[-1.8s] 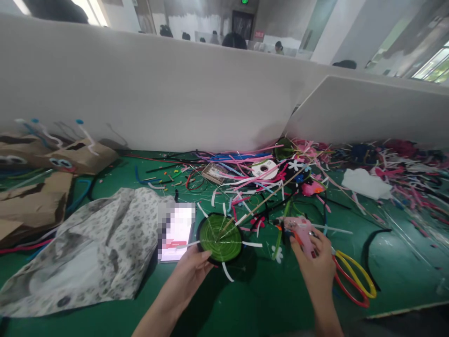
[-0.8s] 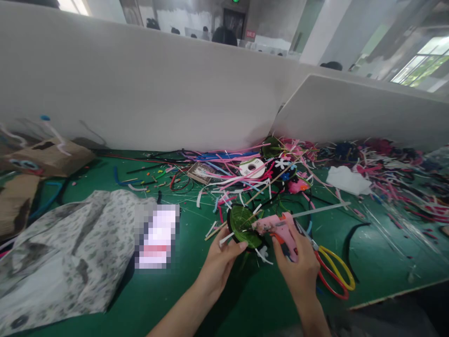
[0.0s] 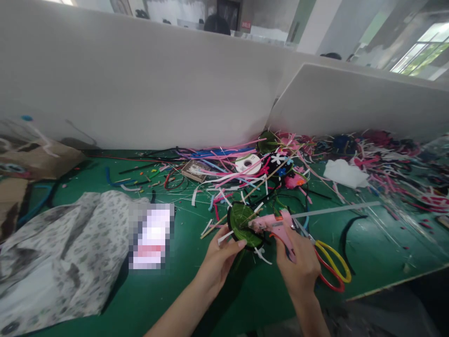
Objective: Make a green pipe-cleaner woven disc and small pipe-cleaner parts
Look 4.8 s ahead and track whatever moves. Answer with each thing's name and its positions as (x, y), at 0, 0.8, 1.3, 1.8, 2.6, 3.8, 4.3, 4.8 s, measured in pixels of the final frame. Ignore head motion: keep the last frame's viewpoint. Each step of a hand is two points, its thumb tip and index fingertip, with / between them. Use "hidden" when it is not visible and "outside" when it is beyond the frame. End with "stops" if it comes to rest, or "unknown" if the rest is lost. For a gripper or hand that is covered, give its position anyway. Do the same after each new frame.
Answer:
green woven pipe-cleaner disc with white spokes: (245, 226) (245, 227) (245, 227) (244, 227) (232, 227) (191, 277) (176, 245) (166, 224)
pink hot glue gun: (276, 227) (278, 227) (277, 228) (276, 229) (285, 223) (272, 220) stops
left hand: (247, 240)/(238, 222) (247, 243)/(238, 224) (249, 245)/(238, 226) (247, 244)/(238, 225) (230, 247)/(224, 230) (156, 322)/(170, 288) unknown
right hand: (281, 235)/(283, 227) (280, 236)/(285, 228) (279, 237)/(286, 229) (281, 240)/(284, 230) (279, 232)/(296, 221) (207, 274)/(190, 282) (275, 272)/(275, 257) (312, 240)/(312, 232)

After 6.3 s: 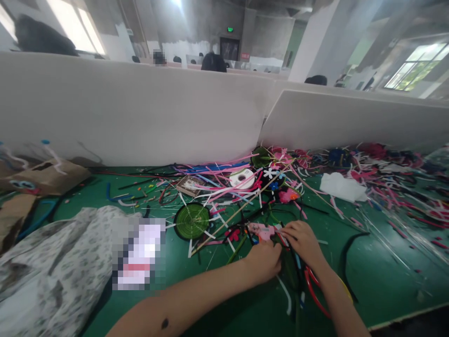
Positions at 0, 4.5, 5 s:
long green pipe cleaner: hidden (154, 23) (185, 176)
left hand: (280, 262)/(277, 253) (157, 35)/(173, 56) unknown

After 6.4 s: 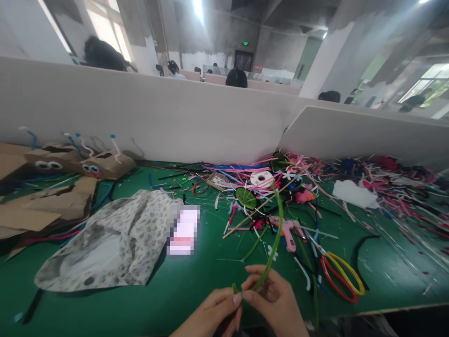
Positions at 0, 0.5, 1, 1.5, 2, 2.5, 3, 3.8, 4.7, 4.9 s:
long green pipe cleaner: (274, 250) (326, 266) (284, 263) (304, 291) (282, 277) (298, 283) (285, 286) (243, 289) (305, 268) (297, 259)
left hand: (243, 290)/(236, 325) (236, 281)/(233, 307) (236, 296)/(229, 317) outside (229, 330)/outside (229, 332)/outside outside outside (243, 251)/(237, 268) (251, 238)/(244, 252)
right hand: (245, 292)/(247, 269) (243, 294)/(246, 289) (242, 309)/(246, 304) (239, 336)/(243, 321) outside/(246, 321) (240, 326)/(249, 309) outside/(232, 318) outside (246, 255)/(258, 266) (257, 242)/(266, 254)

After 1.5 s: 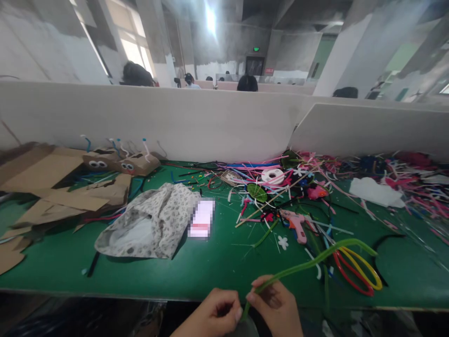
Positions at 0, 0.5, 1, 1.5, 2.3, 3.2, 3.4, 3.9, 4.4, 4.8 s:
long green pipe cleaner: (307, 265) (287, 254) (302, 258) (290, 260) (252, 260) (310, 248) (303, 241) (292, 219) (293, 177) (291, 175)
left hand: (246, 307)/(228, 322) (240, 288)/(234, 307) (240, 290)/(233, 311) (229, 294)/(215, 317) (196, 297)/(183, 319) (252, 233)/(247, 247) (260, 223)/(254, 234) (255, 200)/(255, 208) (244, 187)/(242, 194) (247, 193)/(245, 198)
right hand: (248, 293)/(252, 288) (249, 295)/(255, 289) (249, 288)/(258, 279) (232, 296)/(243, 285) (196, 303)/(208, 294) (256, 237)/(266, 246) (265, 227)/(274, 237) (261, 200)/(271, 206) (260, 176)/(272, 181) (261, 178)/(271, 182)

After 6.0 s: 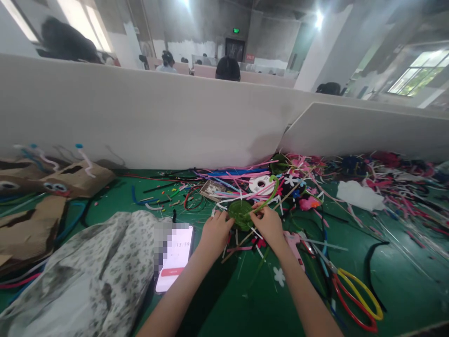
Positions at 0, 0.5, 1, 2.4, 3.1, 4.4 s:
green woven pipe-cleaner disc with white spokes: (241, 214) (245, 214) (236, 247) (237, 233) (237, 232) (228, 237)
long green pipe cleaner: (268, 200) (279, 195) (330, 270) (268, 240) (258, 245) (263, 228)
left hand: (225, 227)/(232, 223) (236, 226)/(237, 226) (221, 281)/(231, 275) (232, 229)/(235, 228) (231, 230)/(236, 231) (233, 224)/(230, 214)
right hand: (253, 213)/(253, 210) (256, 215)/(258, 211) (255, 261)/(256, 263) (243, 233)/(241, 237) (240, 232)/(238, 233) (254, 217)/(264, 200)

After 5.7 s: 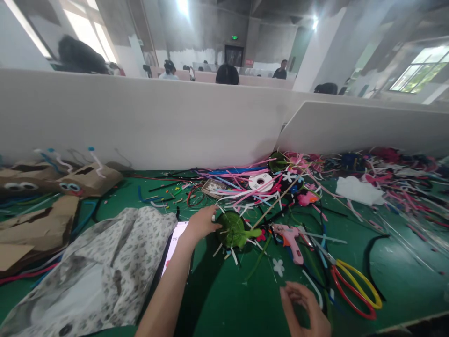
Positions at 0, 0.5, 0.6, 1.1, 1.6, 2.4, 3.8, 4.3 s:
long green pipe cleaner: (250, 234) (269, 248) (270, 257) (243, 246) (235, 216) (210, 290) (258, 268) (231, 219)
left hand: (219, 226)/(219, 211) (228, 230)/(229, 217) stops

